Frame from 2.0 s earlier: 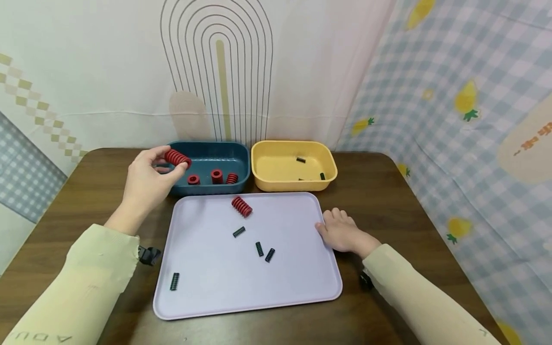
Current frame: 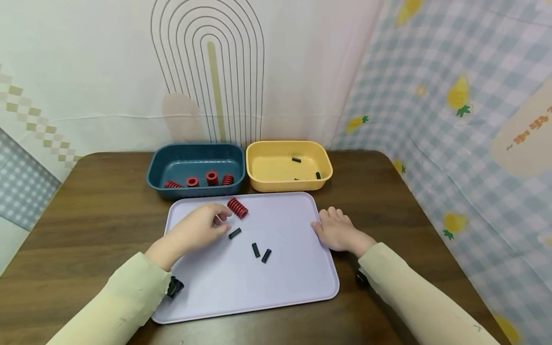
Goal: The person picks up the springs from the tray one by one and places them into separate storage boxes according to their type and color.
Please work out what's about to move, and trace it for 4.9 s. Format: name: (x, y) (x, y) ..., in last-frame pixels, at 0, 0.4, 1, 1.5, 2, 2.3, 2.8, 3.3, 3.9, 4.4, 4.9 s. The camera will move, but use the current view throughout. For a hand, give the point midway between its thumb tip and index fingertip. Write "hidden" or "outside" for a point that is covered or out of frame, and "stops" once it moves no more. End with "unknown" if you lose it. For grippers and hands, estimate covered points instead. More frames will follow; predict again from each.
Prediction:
small dark green spring: (235, 233) (235, 233) (235, 233) (235, 233) (238, 231) (242, 237) (248, 222) (252, 194) (257, 170) (259, 170) hidden
left hand: (232, 222) (230, 228) (228, 229) (233, 229) (236, 230) (242, 236) (247, 225) (252, 197) (258, 173) (260, 173) (266, 214)

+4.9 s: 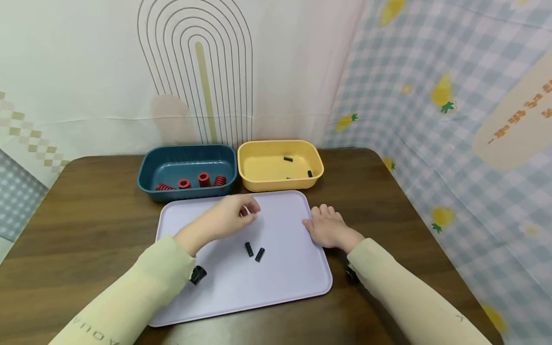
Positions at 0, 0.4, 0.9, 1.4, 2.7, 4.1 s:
small dark green spring: (249, 249) (249, 249) (250, 249) (253, 247) (254, 254) (253, 203)
left hand: (258, 214) (247, 232) (246, 248) (254, 248) (252, 253) (255, 208)

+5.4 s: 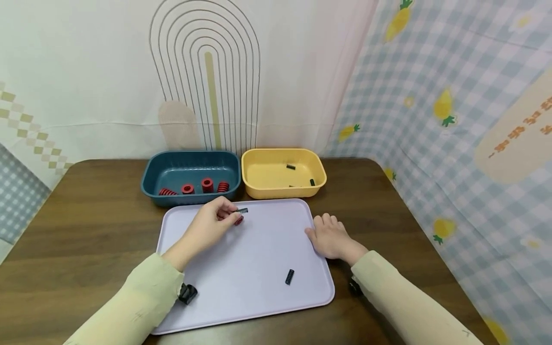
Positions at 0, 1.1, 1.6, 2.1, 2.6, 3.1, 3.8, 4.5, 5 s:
small dark green spring: (241, 211) (246, 177) (280, 187) stops
left hand: (241, 213) (245, 180) (251, 180) (239, 206) (234, 213) (237, 213) (244, 219) (241, 229) (239, 229)

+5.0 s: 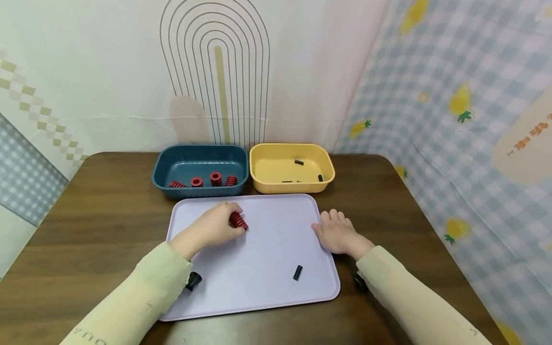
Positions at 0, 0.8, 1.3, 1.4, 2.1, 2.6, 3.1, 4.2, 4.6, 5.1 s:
large red coil spring: (238, 221) (219, 184) (194, 176) (194, 176) (194, 179) (202, 174) (193, 171) stops
left hand: (245, 223) (226, 183) (198, 174) (197, 174) (191, 181) (207, 178) (197, 201) (177, 237) stops
right hand: (321, 227) (320, 227) (320, 227) (320, 227) (320, 227) (320, 226) (320, 227) (297, 261) (296, 268) (293, 267)

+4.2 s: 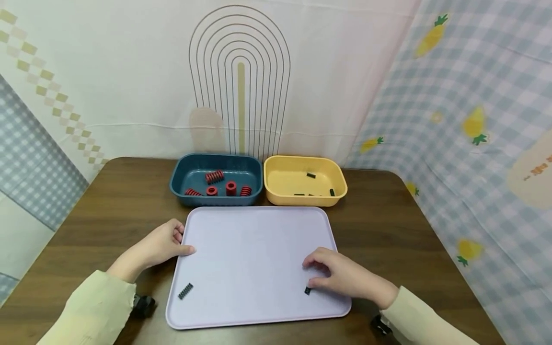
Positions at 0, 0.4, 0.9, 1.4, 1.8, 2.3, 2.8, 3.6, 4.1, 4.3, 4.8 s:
small dark green spring: (309, 288) (305, 285) (299, 280) (296, 263) (303, 209) (309, 183) (309, 187) (309, 194) stops
right hand: (308, 273) (307, 280) (305, 279) (300, 262) (307, 211) (312, 184) (313, 182) (228, 252) (194, 285) (188, 291) (194, 296)

